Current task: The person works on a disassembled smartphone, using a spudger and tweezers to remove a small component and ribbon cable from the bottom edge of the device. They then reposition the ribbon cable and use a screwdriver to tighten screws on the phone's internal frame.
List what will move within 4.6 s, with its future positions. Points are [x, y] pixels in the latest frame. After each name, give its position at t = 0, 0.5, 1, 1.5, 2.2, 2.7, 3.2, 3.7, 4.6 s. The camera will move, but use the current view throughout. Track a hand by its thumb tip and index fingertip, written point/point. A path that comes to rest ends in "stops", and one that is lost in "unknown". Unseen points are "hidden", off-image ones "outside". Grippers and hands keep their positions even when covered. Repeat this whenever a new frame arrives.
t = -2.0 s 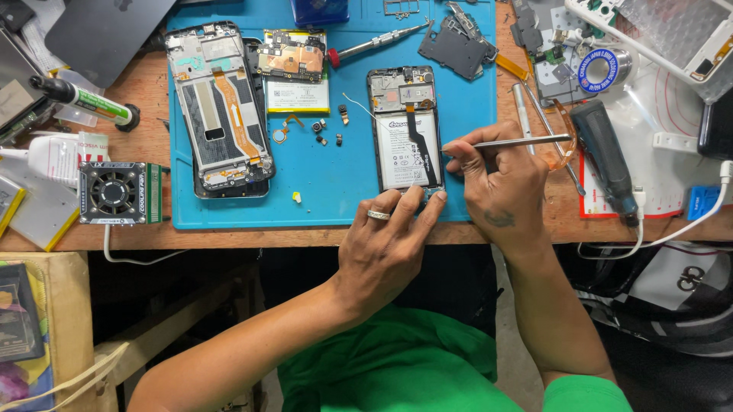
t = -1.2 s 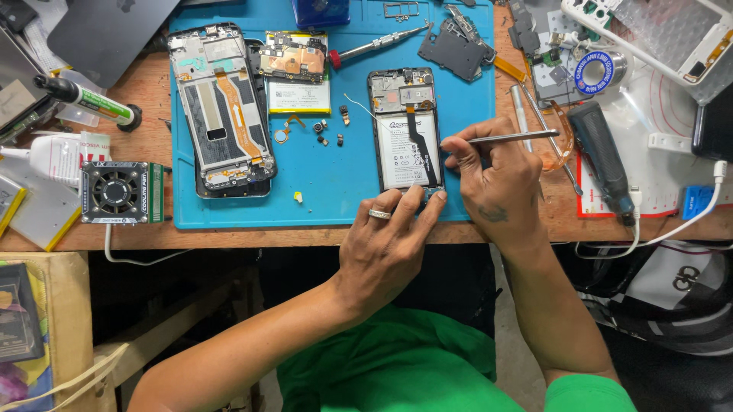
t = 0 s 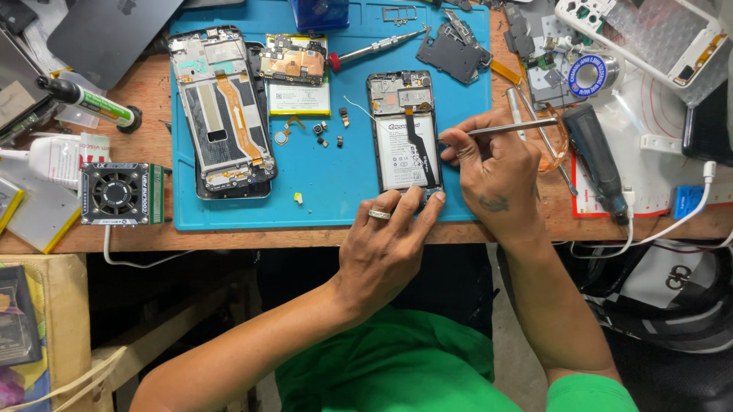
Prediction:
metal tweezers: [500, 129] [499, 126] [495, 126] [501, 125] [496, 223] [480, 242] [485, 207] [470, 180] [491, 200]
thin white antenna wire: [370, 116] [370, 116] [370, 116] [370, 116] [370, 116] [370, 116] [370, 116] [379, 149] [436, 146]
left hand: [414, 227]/[438, 194] [412, 228]/[437, 194] [412, 229]/[436, 195] [412, 230]/[440, 195] [405, 233]/[412, 200] [402, 238]/[415, 200] stops
right hand: [450, 128]/[460, 132] [449, 124]/[456, 127] [446, 124]/[455, 129] [448, 122]/[457, 127] [459, 200]/[456, 186] [442, 216]/[442, 203] [447, 185]/[441, 166] [422, 169]/[434, 153] [445, 185]/[461, 173]

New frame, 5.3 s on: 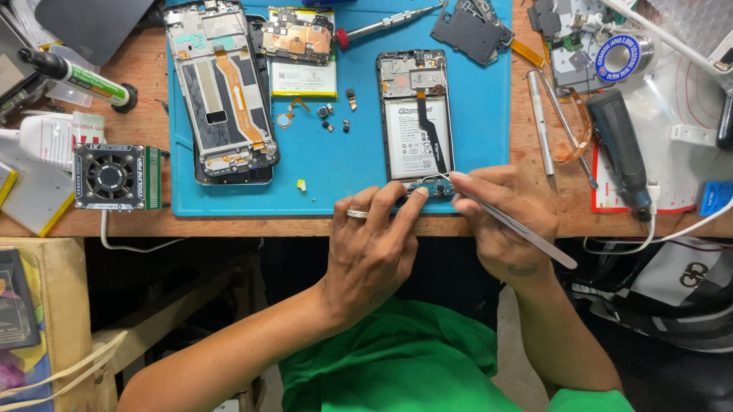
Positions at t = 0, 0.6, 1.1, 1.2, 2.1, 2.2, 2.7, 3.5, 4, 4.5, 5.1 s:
metal tweezers: [507, 221] [497, 209] [496, 208] [496, 208] [495, 207] [495, 206] [505, 203] [503, 204] [500, 203] stops
right hand: [459, 203]/[464, 178] [447, 192]/[466, 192] [448, 191]/[467, 191] [448, 192]/[466, 192] [447, 190]/[465, 190] [448, 190]/[467, 190] [457, 188]/[478, 188] [454, 188]/[475, 188] [451, 189]/[471, 188] stops

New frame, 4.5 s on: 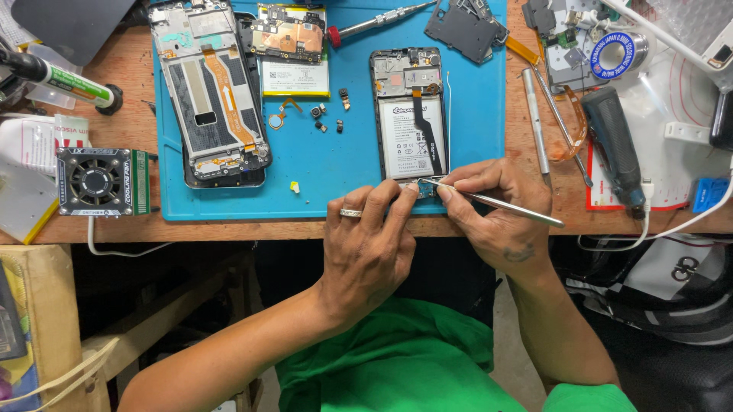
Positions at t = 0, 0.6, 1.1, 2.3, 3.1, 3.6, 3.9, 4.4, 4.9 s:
metal tweezers: [494, 201] [492, 202] [514, 197] [509, 200] [522, 200] stops
left hand: [398, 228]/[410, 184] [401, 227]/[413, 185] [399, 226]/[414, 182] [400, 224]/[424, 177] [405, 221]/[430, 179] [408, 221]/[430, 180] [408, 221]/[436, 173] stops
right hand: [444, 188]/[465, 187] [445, 187]/[463, 187] [464, 184]/[484, 183] [460, 185]/[479, 186] [471, 182]/[491, 184] stops

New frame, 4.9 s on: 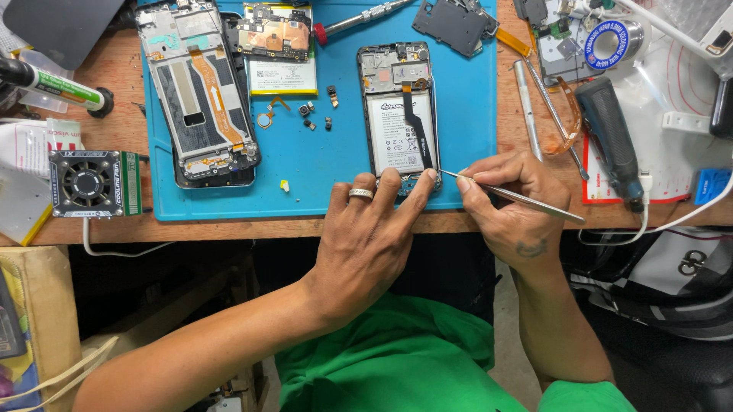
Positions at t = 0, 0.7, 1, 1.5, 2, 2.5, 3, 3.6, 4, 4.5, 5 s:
metal tweezers: [512, 196] [515, 194] [512, 195] [510, 195] [523, 190] [523, 120] [483, 130] stops
black plastic speaker cover: [468, 5] [468, 5] [468, 5] [468, 5] [468, 5] [468, 5] [468, 5] [468, 5] outside outside [540, 3]
left hand: [402, 219]/[429, 170] [403, 218]/[428, 171] [401, 219]/[428, 172] [403, 217]/[428, 171] [401, 218]/[429, 172] [387, 226]/[398, 193] [388, 219]/[394, 194] [391, 214]/[393, 195] [393, 210]/[393, 195] [392, 212]/[394, 197] [369, 215]/[381, 189]
right hand: [464, 179]/[483, 180] [463, 178]/[483, 178] [462, 177]/[482, 180] [463, 177]/[482, 180] [476, 168]/[496, 169] [494, 160]/[520, 128] [475, 164]/[494, 122] [502, 25]/[510, 2] [498, 29]/[509, 9] outside [574, 47]/[588, 38]

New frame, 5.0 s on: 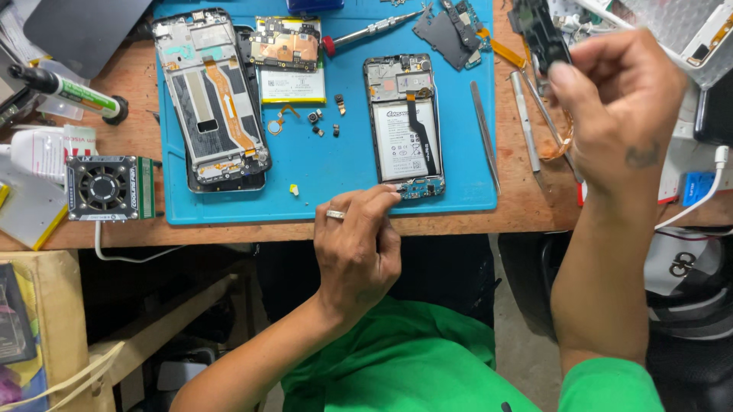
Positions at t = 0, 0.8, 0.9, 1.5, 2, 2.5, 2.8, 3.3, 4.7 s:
black plastic speaker cover: [541, 34] [486, 178] [488, 171] [483, 211] [428, 259] [427, 214] [420, 208] [432, 186] [405, 191]
left hand: [379, 219]/[391, 194] [378, 214]/[378, 197] [378, 215]/[378, 196] [419, 226]/[416, 195] [393, 252]/[401, 241] [408, 245]/[398, 196] [401, 229]/[399, 198] [368, 208]/[367, 188] [386, 211]/[385, 191]
right hand: [561, 65]/[574, 58] [483, 173]/[499, 150] [477, 174]/[496, 148] [478, 224]/[473, 204] [449, 274]/[432, 248] [446, 226]/[463, 196] [440, 224]/[456, 192] [463, 194]/[468, 185] [432, 202]/[431, 190]

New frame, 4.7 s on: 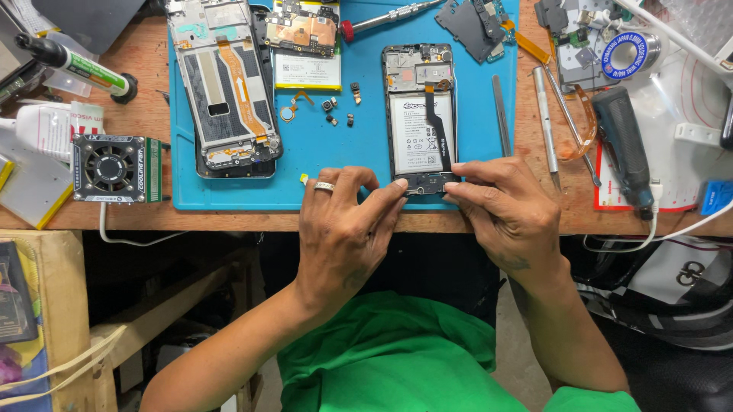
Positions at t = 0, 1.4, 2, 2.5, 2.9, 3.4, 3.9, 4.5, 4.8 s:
black plastic speaker cover: [427, 183] [435, 176] [439, 177] [495, 144] [489, 135] stops
orange ribbon cable: [531, 47] [531, 47] [531, 47] [531, 47] [531, 47] [536, 25] [632, 9] [449, 141] [432, 117]
teal circuit board: [496, 24] [496, 24] [496, 24] [496, 24] [496, 24] [506, 4] [516, 26] stops
left hand: [401, 202]/[402, 181] [403, 211]/[419, 180] [410, 203]/[413, 169] [415, 201]/[405, 173] [409, 197]/[400, 175] [400, 194]/[397, 173] [398, 191]/[392, 174] [453, 135]/[449, 139] [434, 108]/[430, 104]
right hand: [450, 196]/[450, 183] [457, 197]/[451, 186] [455, 191]/[463, 180] [492, 173]/[504, 173] [557, 83]/[574, 63] [553, 46]/[562, 18] [617, 66]/[631, 55] [447, 190]/[476, 189] [499, 157]/[518, 153]

